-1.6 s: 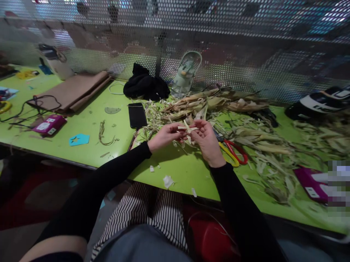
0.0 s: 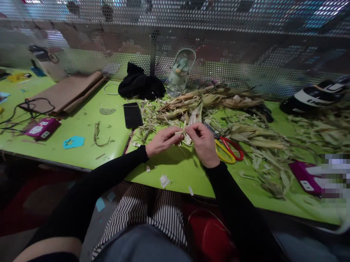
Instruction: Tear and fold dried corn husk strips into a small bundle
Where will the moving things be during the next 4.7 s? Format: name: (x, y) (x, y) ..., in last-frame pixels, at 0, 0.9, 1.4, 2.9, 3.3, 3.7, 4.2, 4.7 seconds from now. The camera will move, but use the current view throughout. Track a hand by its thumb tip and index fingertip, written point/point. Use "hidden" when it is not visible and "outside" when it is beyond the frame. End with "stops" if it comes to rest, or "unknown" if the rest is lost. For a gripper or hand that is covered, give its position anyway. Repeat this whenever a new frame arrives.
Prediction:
small folded corn husk bundle: (183, 132) (177, 126) (173, 124) (150, 93) (162, 106) (169, 115) (174, 126) (157, 101)
thin green corn husk strip: hidden hidden hidden (177, 138) (175, 138) (182, 133) (205, 114) (171, 131)
left hand: (187, 135)/(184, 140) (179, 130)/(179, 131) (178, 127)/(174, 126) (155, 99)/(158, 96) (163, 106)/(167, 104) (169, 113)/(171, 112) (175, 124)/(176, 125) (161, 104)/(163, 103)
right hand: (186, 126)/(188, 133) (191, 124)/(187, 134) (201, 128)/(205, 132) (174, 130)/(177, 131) (172, 126)/(176, 128) (185, 123)/(190, 116) (204, 107)/(211, 104) (175, 127)/(177, 127)

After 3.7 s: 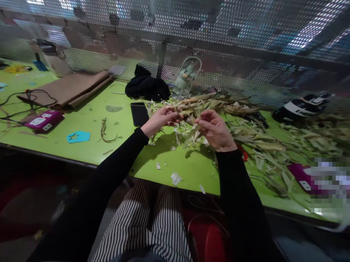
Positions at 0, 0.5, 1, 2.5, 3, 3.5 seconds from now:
small folded corn husk bundle: (179, 114) (183, 126) (169, 100) (179, 115) (180, 117) (180, 120)
thin green corn husk strip: (192, 132) (213, 116) (180, 131) hidden hidden hidden
left hand: (179, 112)/(181, 112) (183, 124)/(185, 125) (172, 104)/(174, 102) (180, 118)/(178, 122) (177, 121)/(178, 124) (177, 123)/(177, 127)
right hand: (196, 122)/(200, 116) (213, 109)/(218, 107) (185, 126)/(186, 127) (219, 129)/(215, 128) (207, 126)/(205, 125) (192, 133)/(192, 130)

